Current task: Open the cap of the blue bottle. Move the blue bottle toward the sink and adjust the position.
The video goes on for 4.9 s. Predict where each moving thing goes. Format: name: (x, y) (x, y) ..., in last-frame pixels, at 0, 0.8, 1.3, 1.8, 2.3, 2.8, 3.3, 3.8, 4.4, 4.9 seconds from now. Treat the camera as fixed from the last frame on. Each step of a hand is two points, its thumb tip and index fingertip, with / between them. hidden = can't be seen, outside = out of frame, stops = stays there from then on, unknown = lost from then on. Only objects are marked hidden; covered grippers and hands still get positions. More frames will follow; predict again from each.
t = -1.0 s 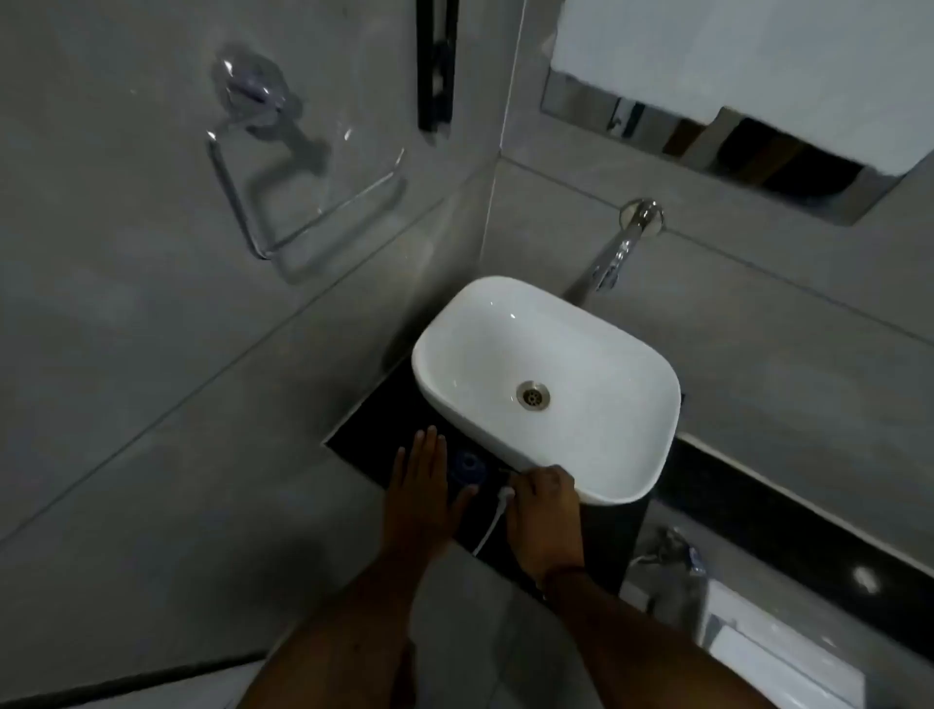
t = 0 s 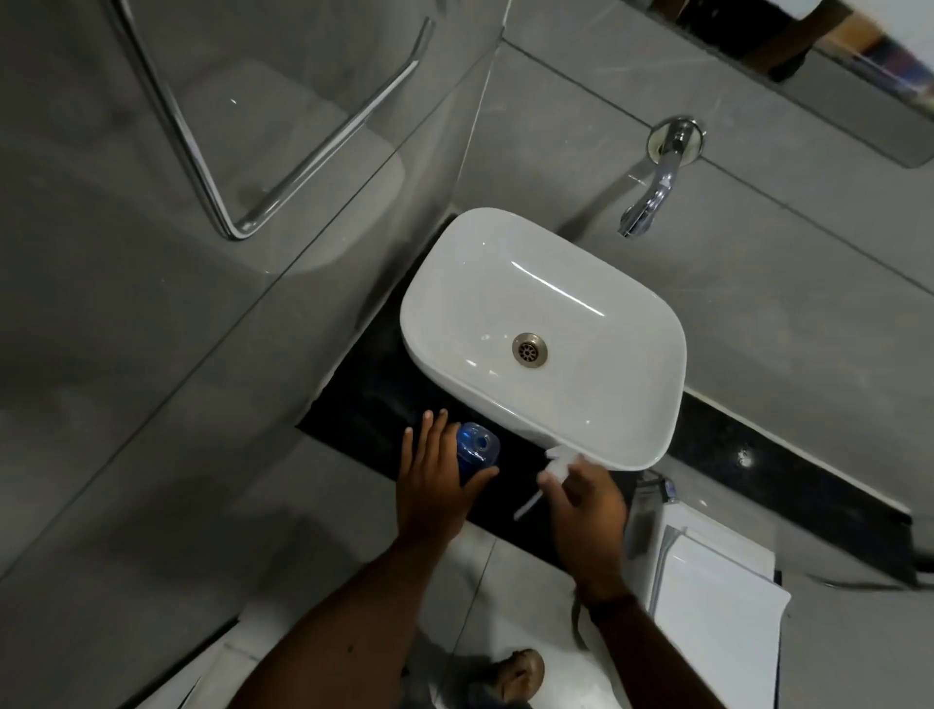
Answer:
blue bottle: (476, 450) (468, 447) (470, 446) (471, 444) (470, 440) (469, 442) (468, 447) (473, 451) (456, 423) (361, 394)
white pump cap with tube: (558, 468) (484, 437) (485, 441) (485, 440) (484, 441) (483, 440) (485, 442) (487, 441) (467, 413) (369, 379)
left hand: (495, 465)/(451, 427) (483, 461)/(452, 426) (470, 459)/(449, 429) (474, 461)/(450, 426) (470, 460)/(452, 429) (473, 460)/(451, 429) (483, 456)/(452, 428) (493, 471)/(453, 429) (477, 443)/(436, 398) (385, 409)/(345, 370)
right hand: (545, 477)/(549, 470) (469, 450)/(478, 427) (460, 472)/(487, 460) (468, 466)/(484, 426) (454, 447)/(492, 436) (462, 434)/(493, 439) (474, 461)/(492, 428) (513, 448)/(503, 449) (481, 427)/(469, 424) (388, 391)/(380, 392)

